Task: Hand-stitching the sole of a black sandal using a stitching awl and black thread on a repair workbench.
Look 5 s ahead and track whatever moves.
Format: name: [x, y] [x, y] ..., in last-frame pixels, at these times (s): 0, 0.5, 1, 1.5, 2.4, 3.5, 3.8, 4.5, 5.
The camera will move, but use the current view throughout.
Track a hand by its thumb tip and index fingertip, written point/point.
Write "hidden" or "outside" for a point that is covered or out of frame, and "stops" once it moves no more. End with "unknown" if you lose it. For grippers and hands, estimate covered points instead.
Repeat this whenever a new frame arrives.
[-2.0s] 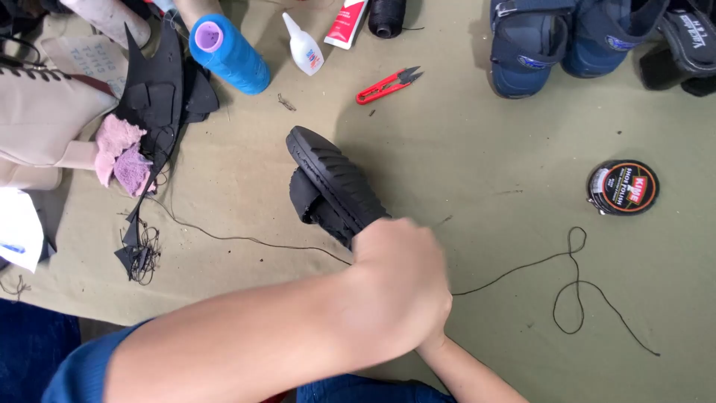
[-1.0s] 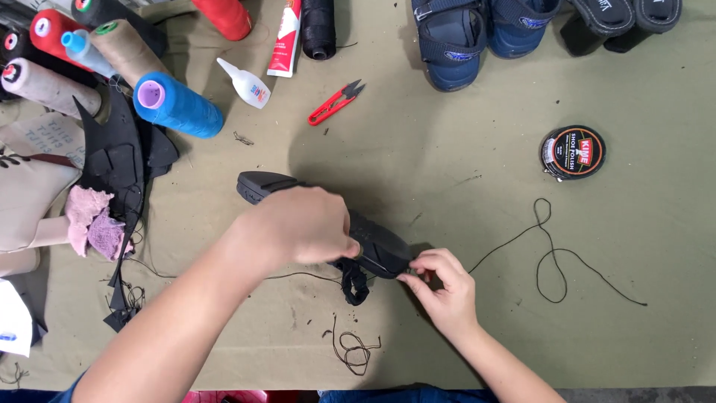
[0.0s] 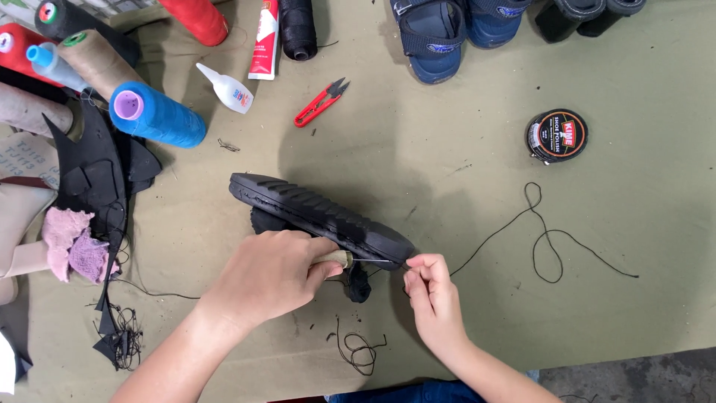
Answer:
stitching awl with wooden handle: [341, 259] [343, 259] [340, 260] [389, 191] [389, 177] [385, 179] [384, 181] [345, 293] [344, 299]
long black thread: [530, 213] [532, 212] [532, 211] [534, 209] [514, 209] [511, 212] stops
left hand: [331, 261]/[314, 275] [333, 261]/[319, 270] [330, 268]/[316, 276] [387, 202]/[364, 202] [388, 186]/[360, 197] [384, 188]/[357, 201] [382, 192]/[356, 201] [341, 317]/[339, 292] [347, 311]/[353, 290]
right hand: [415, 274]/[410, 270] [420, 267]/[408, 271] [396, 272]/[399, 270] [402, 279]/[416, 292] [452, 259]/[453, 277] [448, 262]/[455, 284] [392, 259]/[399, 218] [365, 266]/[383, 229] [366, 267]/[382, 230]

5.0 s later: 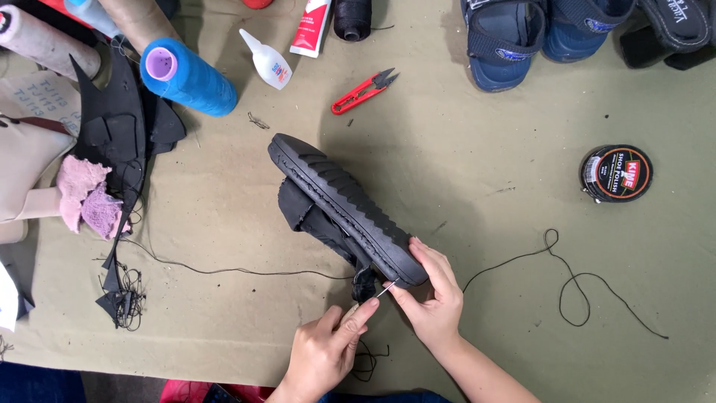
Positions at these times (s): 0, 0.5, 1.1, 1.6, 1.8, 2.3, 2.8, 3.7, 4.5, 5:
black sandal: [345, 213] [343, 212] [344, 216] [342, 216] [341, 215] [344, 213] [350, 214] [346, 215] [383, 181] [384, 177]
stitching awl with wooden handle: [358, 309] [356, 312] [360, 308] [361, 304] [362, 302] [353, 305] [343, 304] [375, 277] [372, 258] [433, 231]
left hand: [358, 322]/[370, 303] [352, 325]/[371, 304] [345, 337]/[360, 306] [351, 329]/[363, 299] [352, 329]/[364, 300] [354, 320]/[369, 294] [358, 306]/[358, 292] [375, 279]/[374, 274] [370, 253]/[372, 253] [430, 216]/[423, 223]
right hand: [387, 282]/[412, 247] [387, 282]/[411, 248] [386, 285]/[411, 250] [384, 285]/[409, 250] [385, 284]/[409, 250] [385, 283]/[411, 248] [393, 284]/[419, 249] [424, 340]/[414, 344] [408, 313]/[401, 320] [406, 316]/[394, 316]

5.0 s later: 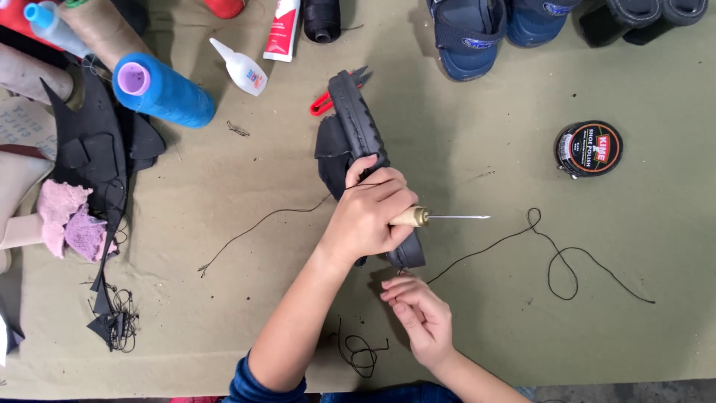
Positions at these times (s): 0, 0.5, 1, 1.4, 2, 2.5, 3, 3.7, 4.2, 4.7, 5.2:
black sandal: [364, 168] [361, 169] [361, 169] [361, 168] [361, 169] [359, 171] [367, 218] [360, 275] [371, 242] [367, 251] [363, 245]
stitching awl with wooden handle: [416, 216] [416, 215] [415, 215] [414, 215] [415, 215] [412, 213] [336, 195] [401, 206] [441, 192] [377, 201] [375, 186]
long black thread: [533, 228] [530, 227] [531, 228] [530, 227] [530, 228] [531, 230] [545, 248] [546, 243] [532, 236] [538, 234] [549, 233]
left hand: [411, 202]/[405, 209] [411, 200]/[403, 209] [406, 201]/[403, 209] [408, 200]/[402, 208] [409, 200]/[403, 208] [398, 202]/[403, 209] [357, 187]/[360, 205] [397, 221]/[380, 231] [434, 203]/[417, 211] [389, 203]/[371, 225] [386, 190]/[363, 211]
right hand: [399, 303]/[388, 305] [413, 299]/[405, 308] [402, 291]/[397, 298] [402, 289]/[394, 296] [398, 285]/[395, 290] [401, 288]/[436, 243] [389, 282]/[423, 250] [419, 312]/[444, 277] [428, 295]/[439, 291] [421, 307]/[433, 295] [449, 304]/[451, 306]

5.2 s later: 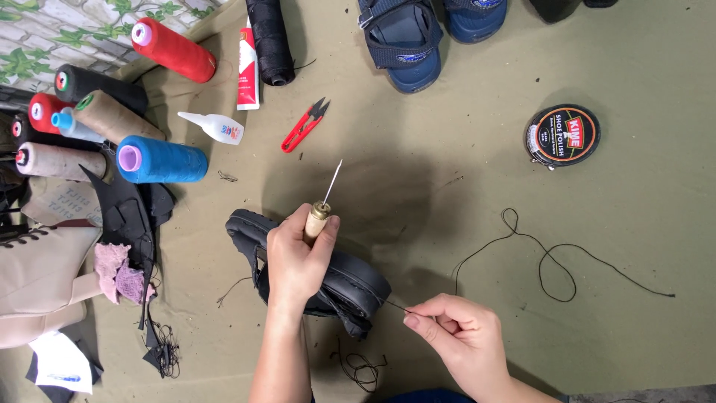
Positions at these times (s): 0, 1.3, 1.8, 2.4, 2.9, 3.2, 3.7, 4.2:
black sandal: [313, 274] [311, 274] [313, 271] [331, 249] [335, 268] [347, 300] [346, 286] [348, 280]
stitching awl with wooden handle: [319, 217] [323, 219] [336, 211] [366, 180] [320, 222] [318, 267] [303, 327] [359, 327]
long black thread: [515, 234] [512, 234] [512, 233] [527, 244] [527, 252] stops
left hand: [331, 219]/[309, 243] [334, 221]/[312, 244] [345, 215]/[321, 237] [373, 187]/[355, 201] [325, 229]/[320, 233] [328, 275]/[327, 270] [302, 346]/[305, 320] [366, 334]/[340, 327]
right hand: [407, 320]/[409, 322] [387, 320]/[397, 337] [390, 316]/[399, 328] [497, 291]/[500, 304] [418, 307]/[416, 297] [409, 322]/[412, 305] [404, 312]/[404, 298] [403, 311]/[406, 300]

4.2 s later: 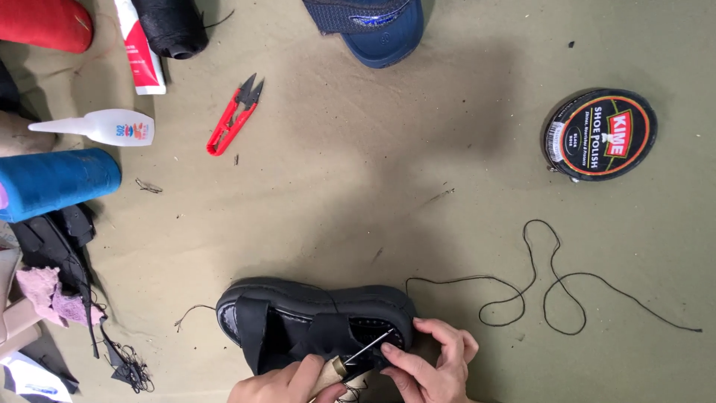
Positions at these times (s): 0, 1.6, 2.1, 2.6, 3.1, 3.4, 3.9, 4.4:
black sandal: [315, 325] [326, 315] [325, 317] [328, 316] [328, 316] [326, 314] [326, 316] [299, 396]
stitching awl with wooden handle: [333, 371] hidden hidden [350, 364] [359, 360] [361, 357] [360, 343] outside
right hand: [383, 358]/[386, 346] [404, 338]/[404, 327] [395, 339]/[398, 328] [401, 338]/[400, 329] [403, 339]/[401, 330] [399, 340]/[401, 330] [417, 363]/[418, 357] outside/[378, 375]

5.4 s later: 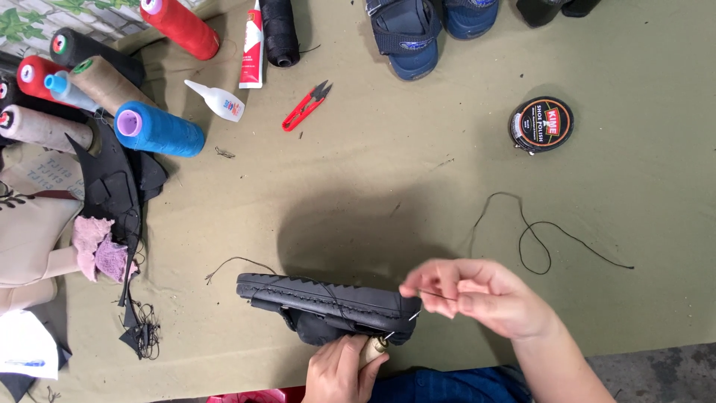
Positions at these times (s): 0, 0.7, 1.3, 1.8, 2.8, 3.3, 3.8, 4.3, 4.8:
black sandal: [328, 306] [332, 300] [329, 295] [325, 286] [322, 279] [316, 232] [262, 232] [274, 226] [262, 227]
stitching awl with wooden handle: [375, 348] [384, 334] [385, 327] [377, 315] [366, 308] [338, 261] [294, 267] [301, 265] [291, 269]
long black thread: [489, 201] [488, 201] [503, 197] [493, 199] [492, 198] [512, 234] [465, 248] [465, 235] [464, 230]
left hand: [386, 357]/[366, 343] [392, 343]/[376, 329] [392, 337]/[377, 324] [386, 325]/[367, 313] [375, 319]/[357, 306] [347, 273]/[330, 259] [298, 285]/[289, 264] [302, 286]/[299, 260] [296, 286]/[285, 266]
right hand: [456, 304]/[460, 313] [462, 233]/[462, 227] [470, 203]/[471, 187] [429, 250]/[430, 246] [416, 268]/[422, 261] [363, 246]/[376, 209] [294, 243]/[305, 216] [301, 235]/[312, 212] [288, 237]/[292, 218]

